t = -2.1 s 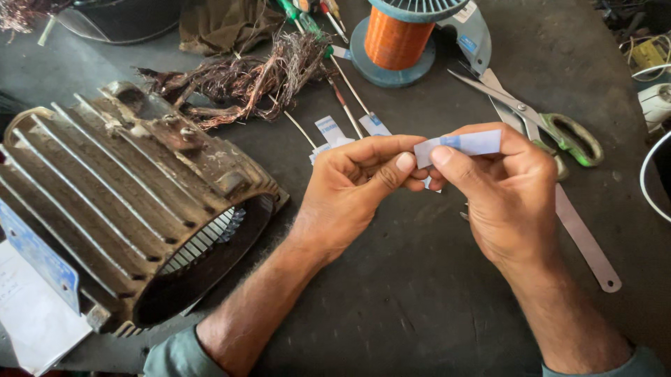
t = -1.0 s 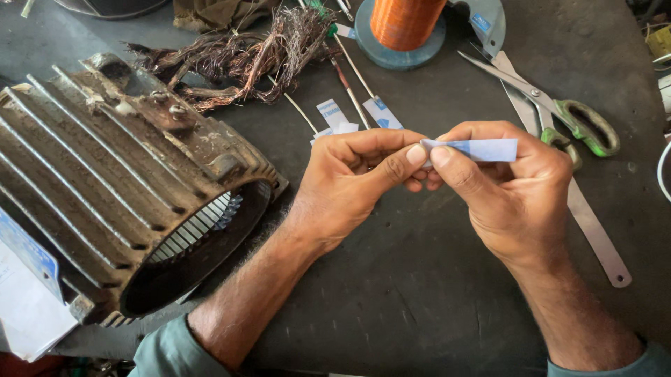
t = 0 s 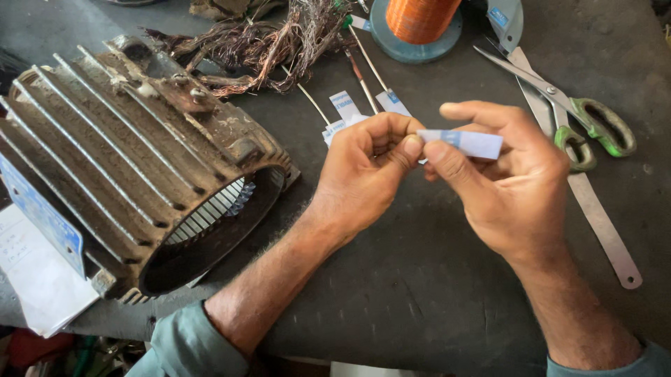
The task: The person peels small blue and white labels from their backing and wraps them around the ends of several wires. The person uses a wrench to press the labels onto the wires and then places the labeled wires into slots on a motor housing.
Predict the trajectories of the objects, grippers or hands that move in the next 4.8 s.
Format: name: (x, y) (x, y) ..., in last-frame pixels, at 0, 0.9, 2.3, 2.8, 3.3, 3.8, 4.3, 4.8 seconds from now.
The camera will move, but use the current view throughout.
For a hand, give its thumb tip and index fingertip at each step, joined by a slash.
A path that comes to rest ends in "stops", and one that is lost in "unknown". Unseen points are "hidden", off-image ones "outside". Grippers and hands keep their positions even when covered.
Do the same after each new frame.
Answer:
blue and white paper strip: (459, 142) (436, 148) (469, 128) (473, 141) (469, 143) (475, 136) (462, 143) (448, 127)
left hand: (424, 141)/(431, 141) (436, 147)/(440, 125) (425, 131)/(434, 125) (427, 143)/(436, 131) (425, 141)/(433, 130) (427, 141)/(438, 131) (424, 143)/(428, 139) (438, 139)/(437, 122)
right hand: (440, 150)/(450, 125) (453, 139)/(451, 127) (456, 133)/(462, 115) (452, 142)/(460, 136) (447, 145)/(454, 136) (452, 141)/(462, 133) (442, 148)/(453, 135) (455, 135)/(468, 123)

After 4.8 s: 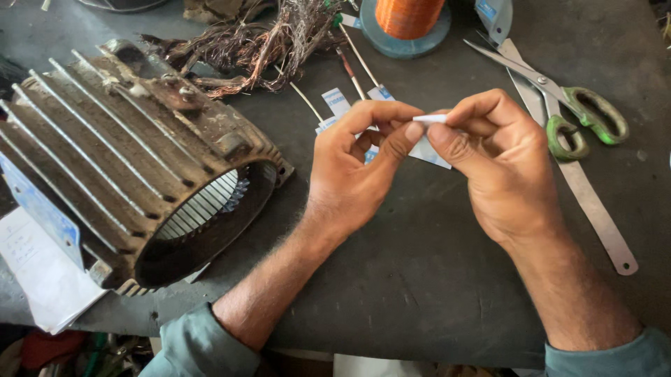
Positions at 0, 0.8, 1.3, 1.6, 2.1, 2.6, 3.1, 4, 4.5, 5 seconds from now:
blue and white paper strip: (432, 121) (420, 150) (420, 153) (414, 161) (412, 155) (389, 221) (383, 213) (382, 222) (379, 220) (406, 239)
small steel wrench: hidden hidden hidden hidden hidden (505, 217) (451, 246) (452, 247) (444, 254) (474, 243)
left hand: (422, 134)/(421, 117) (422, 143)/(424, 122) (414, 144)/(419, 129) (417, 143)/(420, 132) (416, 139)/(421, 128) (386, 262)/(401, 241) (397, 266)/(402, 240) (399, 295)/(399, 248) (391, 291)/(387, 219) (382, 246)/(410, 224)
right hand: (440, 130)/(453, 117) (438, 138)/(437, 124) (434, 140)/(436, 126) (438, 143)/(431, 126) (437, 141)/(432, 123) (502, 231)/(518, 224) (437, 248)/(440, 223) (430, 241)/(435, 226) (426, 256)/(424, 236) (460, 241)/(459, 219)

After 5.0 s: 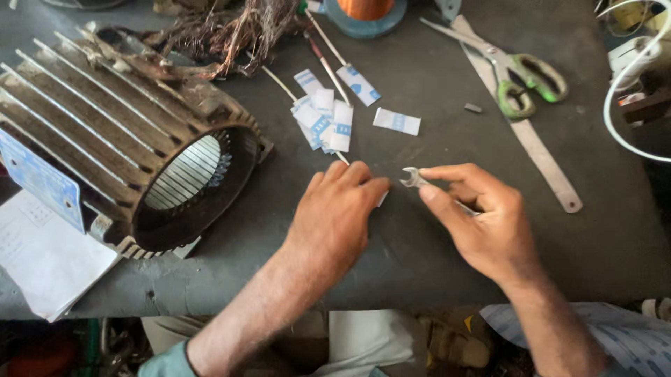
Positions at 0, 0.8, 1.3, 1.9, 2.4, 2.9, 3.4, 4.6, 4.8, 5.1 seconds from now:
blue and white paper strip: (382, 197) (402, 188) (417, 190) (400, 180) (393, 184) (394, 182) (392, 179) (393, 204) (378, 213) (370, 206)
small steel wrench: (440, 194) (475, 176) (475, 175) (452, 215) (456, 220) (460, 209) (454, 215) (486, 173) stops
left hand: (361, 206)/(383, 183) (397, 220)/(395, 199) (419, 212)/(416, 204) (417, 252)/(413, 199) (405, 254)/(403, 204) (404, 254)/(404, 204) (395, 240)/(403, 192) (368, 208)/(368, 197) (356, 208)/(360, 202) (364, 221)/(361, 199)
right hand: (428, 193)/(426, 176) (458, 178)/(473, 160) (465, 166)/(468, 157) (437, 208)/(440, 180) (435, 210)/(438, 193) (435, 201)/(435, 183) (429, 206)/(429, 190) (385, 219)/(385, 184) (376, 228)/(373, 190) (378, 225)/(377, 196)

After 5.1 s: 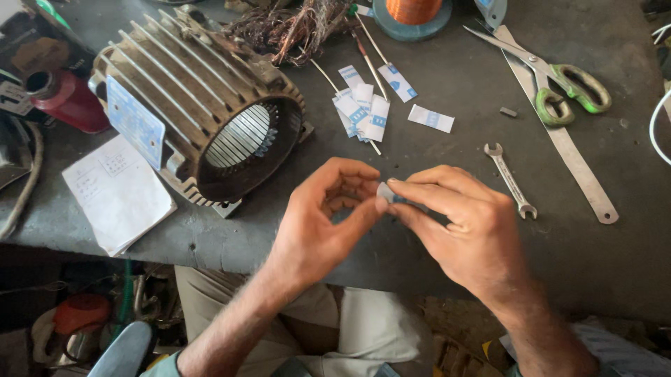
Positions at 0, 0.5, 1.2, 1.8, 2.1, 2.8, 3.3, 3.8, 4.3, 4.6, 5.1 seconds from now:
blue and white paper strip: (387, 193) (396, 220) (300, 191) (304, 173) (305, 166) (304, 171) (296, 170) (289, 170) (283, 167) hidden hidden
finned metal motor housing: (201, 110) (201, 110) (210, 112) (229, 127) (233, 127) stops
left hand: (380, 206)/(380, 186) (368, 235)/(371, 222) (221, 193)/(80, 105) (141, 89)/(166, 95) (156, 112)/(180, 98) (168, 117)/(186, 110) (158, 112)/(177, 105) (167, 113)/(183, 105) (162, 113)/(180, 102) stops
right hand: (393, 211)/(394, 184) (385, 241)/(382, 206) (302, 201)/(304, 184) (283, 170)/(281, 156) (282, 166)/(283, 152) (279, 164)/(283, 156) (269, 175)/(272, 158) (276, 177)/(281, 159) (281, 183)/(288, 166) (278, 177)/(280, 165) (282, 175)/(287, 161)

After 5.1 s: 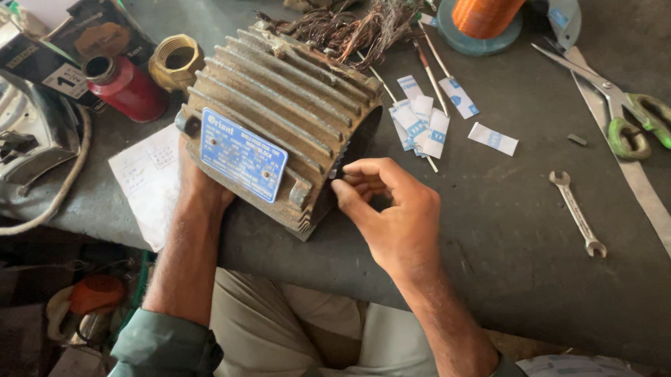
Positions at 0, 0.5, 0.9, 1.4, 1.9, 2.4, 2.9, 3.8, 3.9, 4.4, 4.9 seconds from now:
finned metal motor housing: (280, 126) (277, 129) (276, 127) (275, 125) (258, 125) (254, 128) (254, 127) (254, 131) (253, 130) (289, 166) (291, 168)
left hand: (207, 106)/(226, 99) (205, 107)/(228, 102) (204, 107)/(229, 101) (202, 110)/(226, 102) (210, 120)/(221, 107) (212, 140)/(215, 132) (221, 133)/(224, 127) (214, 127)/(217, 113) (217, 126)/(217, 110) (250, 161)/(262, 144) (248, 153)/(257, 142)
right hand: (336, 185)/(343, 170) (331, 181)/(339, 174) (330, 180)/(338, 176) (334, 179)/(339, 174) (338, 174)/(342, 170) (344, 175)/(346, 170) (341, 174)/(345, 170) (338, 171)/(341, 169) (340, 174)/(344, 172) (348, 191)/(357, 188) (346, 184)/(354, 194)

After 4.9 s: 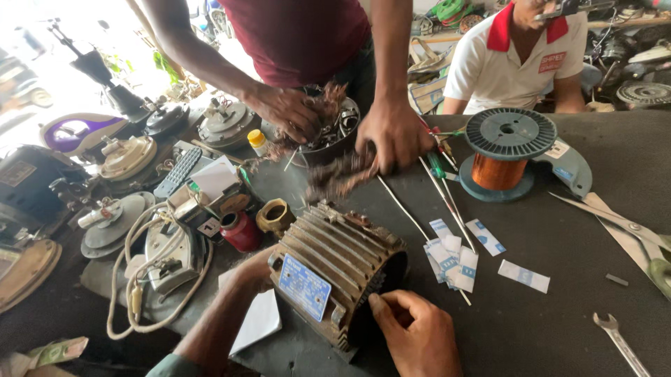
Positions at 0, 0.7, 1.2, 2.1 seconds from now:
finned metal motor housing: (338, 274) (327, 254) (318, 262) (323, 247)
left hand: (305, 261)/(313, 252) (288, 232)/(298, 223) (343, 319)/(257, 266) (300, 272)/(269, 224)
right hand: (369, 295)/(379, 303) (388, 277)/(380, 290) (401, 279)/(395, 279) outside

